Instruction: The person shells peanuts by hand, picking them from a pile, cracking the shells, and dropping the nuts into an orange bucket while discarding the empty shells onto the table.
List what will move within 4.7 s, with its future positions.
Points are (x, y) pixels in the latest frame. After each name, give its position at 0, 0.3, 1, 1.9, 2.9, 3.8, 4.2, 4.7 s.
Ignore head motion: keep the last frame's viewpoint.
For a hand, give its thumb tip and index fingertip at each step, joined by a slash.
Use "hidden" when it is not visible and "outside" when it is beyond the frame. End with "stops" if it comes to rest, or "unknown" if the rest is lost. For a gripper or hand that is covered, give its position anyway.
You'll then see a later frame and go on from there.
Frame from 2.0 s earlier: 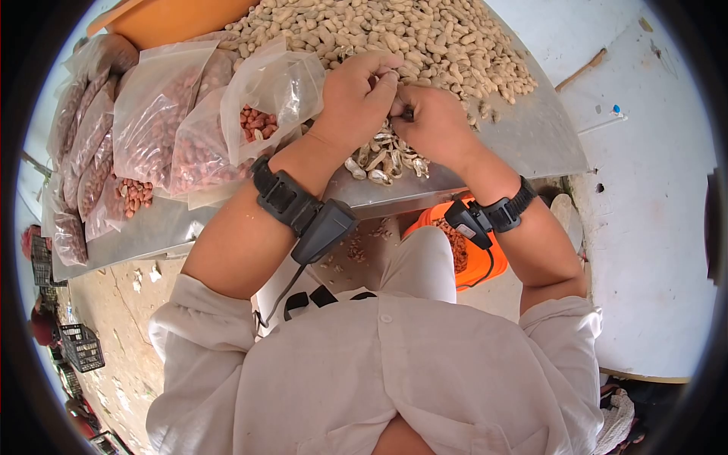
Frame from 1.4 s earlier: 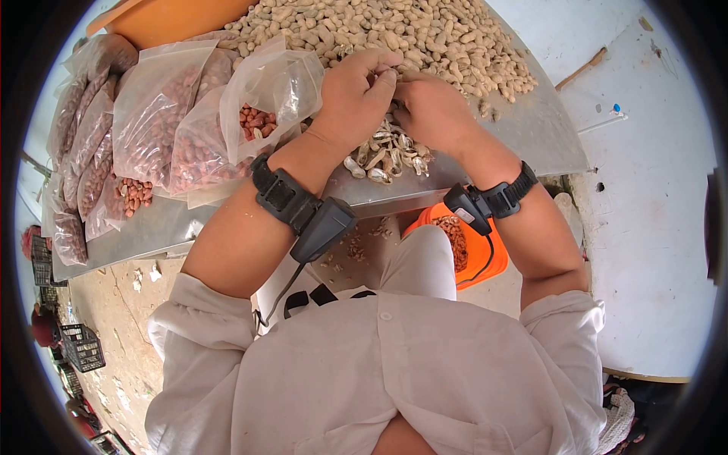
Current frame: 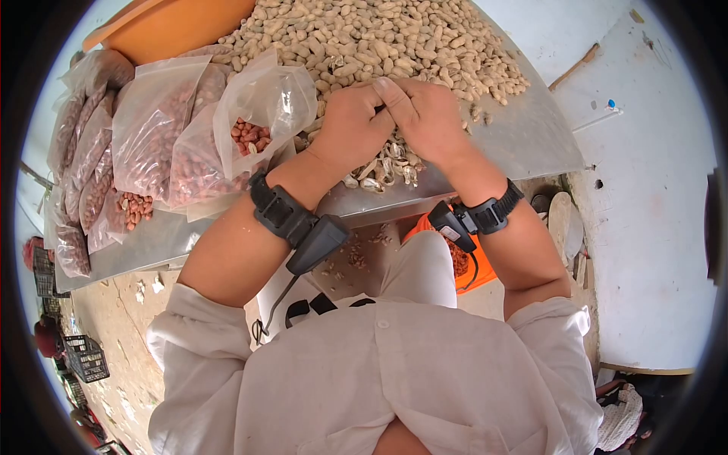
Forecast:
left hand: (397, 107)/(393, 103) (398, 102)/(393, 99) (393, 82)/(408, 85) (383, 74)/(404, 76) (381, 73)/(400, 61) (388, 116)/(390, 113) (389, 105)/(390, 100) (397, 97)/(398, 82)
right hand: (378, 86)/(386, 98) (376, 82)/(387, 100) (415, 72)/(390, 73) (405, 91)/(410, 86) (426, 90)/(420, 76) (433, 115)/(427, 106) (418, 118)/(416, 103) (415, 86)/(414, 75)

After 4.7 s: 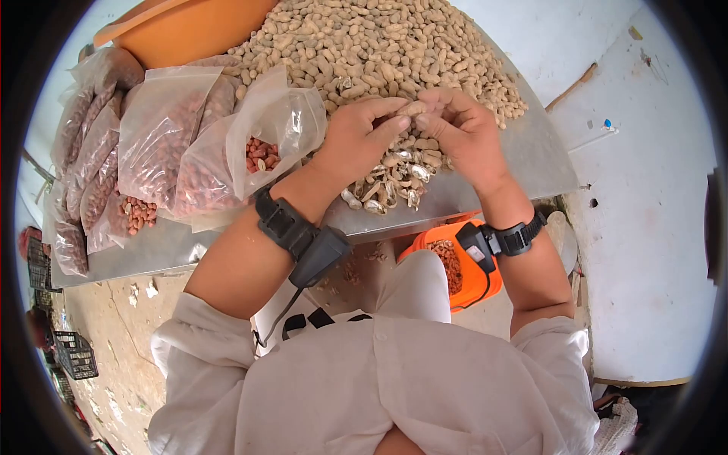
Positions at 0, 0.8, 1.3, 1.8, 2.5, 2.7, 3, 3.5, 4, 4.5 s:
peanut in shell: (412, 109) (406, 113) (406, 111) (406, 106) (396, 104) (396, 103) (399, 106) (404, 107) (373, 76) (397, 91)
left hand: (402, 123)/(404, 108) (403, 120)/(403, 115) (397, 107)/(405, 114) (402, 114)/(402, 115) (392, 107)/(393, 109) (397, 103)/(399, 108) (397, 105)/(401, 108) (394, 106)/(395, 99) (372, 80)/(389, 79) (390, 89)/(408, 90)
right hand: (421, 114)/(420, 103) (416, 107)/(407, 107) (418, 106)/(409, 103) (421, 107)/(413, 99) (406, 110)/(400, 98) (403, 109)/(398, 99) (407, 109)/(398, 96) (409, 109)/(402, 108) (389, 112)/(383, 102) (399, 102)/(398, 95)

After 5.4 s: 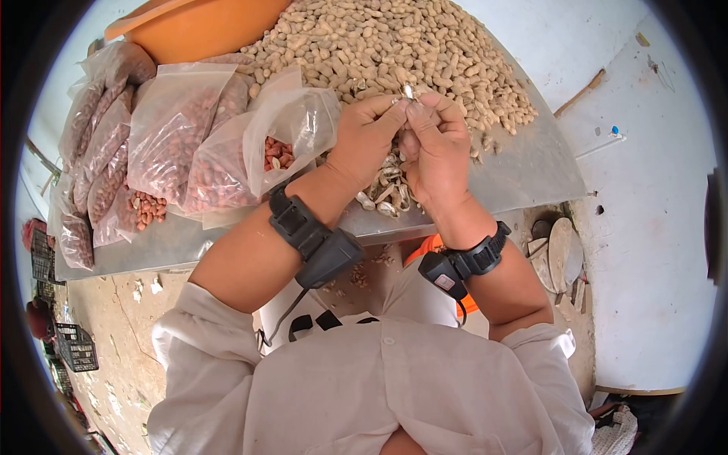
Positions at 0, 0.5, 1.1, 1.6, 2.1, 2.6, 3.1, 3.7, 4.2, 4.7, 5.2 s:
peanut in shell: (408, 94) (410, 100) (420, 108) (429, 118) hidden hidden hidden hidden hidden hidden hidden
peanut in shell: hidden hidden hidden hidden hidden hidden hidden (431, 121) (426, 116) (422, 108) (429, 106)
left hand: (406, 105)/(413, 120) (407, 105)/(415, 124) (412, 115)/(413, 105) (420, 127)/(424, 114) (407, 127)/(416, 118) (412, 130)/(421, 118) (414, 130)/(423, 117) (428, 130)/(432, 118) (427, 123)/(432, 112) (414, 113)/(417, 117) (413, 116)/(421, 106)
right hand: (420, 104)/(419, 101) (430, 102)/(417, 107) (434, 109)/(421, 101) (436, 114)/(430, 106) (458, 138)/(452, 136) (451, 165)/(447, 156) (448, 165)/(452, 163) (435, 133)/(432, 128) (438, 121)/(419, 131) (428, 110)/(412, 132) (432, 106)/(423, 119)

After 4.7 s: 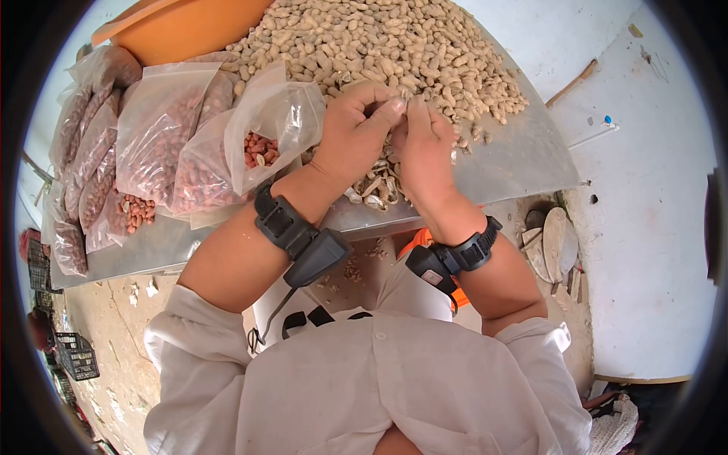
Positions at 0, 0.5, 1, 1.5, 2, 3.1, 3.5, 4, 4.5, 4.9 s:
peanut in shell: hidden hidden hidden hidden (419, 119) (409, 106) (415, 100) (417, 111) (414, 111) (406, 117)
left hand: (398, 103)/(401, 107) (397, 107)/(405, 96) (385, 106)/(394, 99) (384, 111)/(392, 107) (414, 122)/(421, 106) (401, 106)/(404, 108) (401, 106)/(409, 103) (397, 109)/(407, 100) (401, 108)/(410, 100) (398, 109)/(401, 97)
right hand: (412, 100)/(397, 123) (417, 96)/(407, 109) (441, 98)/(427, 105) (442, 147)/(442, 140) (428, 123)/(419, 130) (409, 112)/(404, 123) (419, 100)/(415, 109) (426, 106)/(412, 111) (424, 107)/(417, 113) (425, 113)/(414, 101)

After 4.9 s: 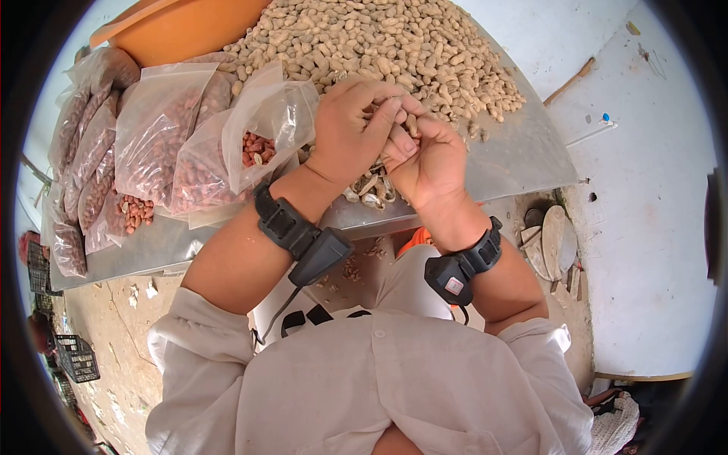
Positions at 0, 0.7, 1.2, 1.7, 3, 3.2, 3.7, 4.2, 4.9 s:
peanut in shell: hidden hidden hidden hidden hidden (416, 109) (404, 106) (401, 104) (413, 104)
left hand: (393, 107)/(397, 95) (404, 125)/(406, 114) (395, 97)/(403, 104) (394, 125)/(397, 117) (398, 116)/(402, 108) (398, 113)/(399, 101) (405, 113)/(408, 101) (396, 106)/(397, 103) (402, 112)/(406, 98)
right hand: (421, 110)/(410, 99) (455, 109)/(416, 99) (417, 124)/(403, 107) (407, 109)/(395, 102) (430, 135)/(426, 126) (421, 122)/(421, 114) (410, 111)/(404, 108) (402, 112)/(397, 118) (422, 101)/(410, 106)

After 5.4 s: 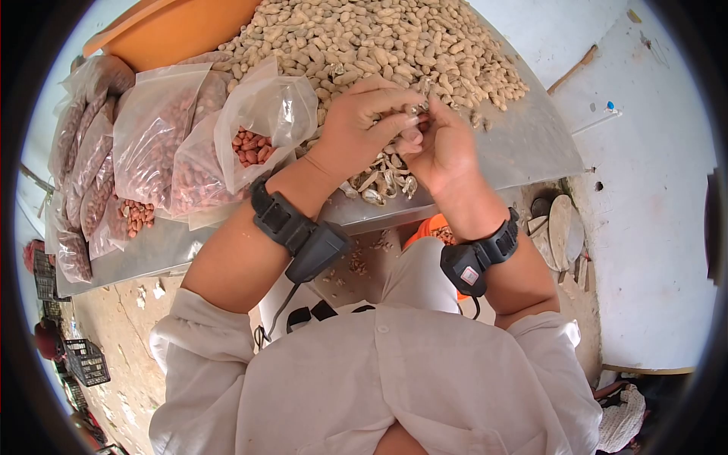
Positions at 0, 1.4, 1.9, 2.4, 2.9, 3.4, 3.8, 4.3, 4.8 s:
left hand: (408, 119)/(416, 102) (407, 114)/(407, 98) (409, 113)/(410, 106) (408, 118)/(403, 113) (413, 111)/(417, 112) (407, 122)/(420, 101) (410, 119)/(407, 112) (391, 112)/(397, 102) (403, 117)/(404, 96)
right hand: (428, 97)/(421, 105) (429, 111)/(419, 99) (422, 103)/(406, 96) (406, 101)/(396, 108) (427, 101)/(420, 112) (436, 94)/(419, 108) (468, 96)/(459, 98) (442, 122)/(443, 116) (427, 109)/(423, 113)

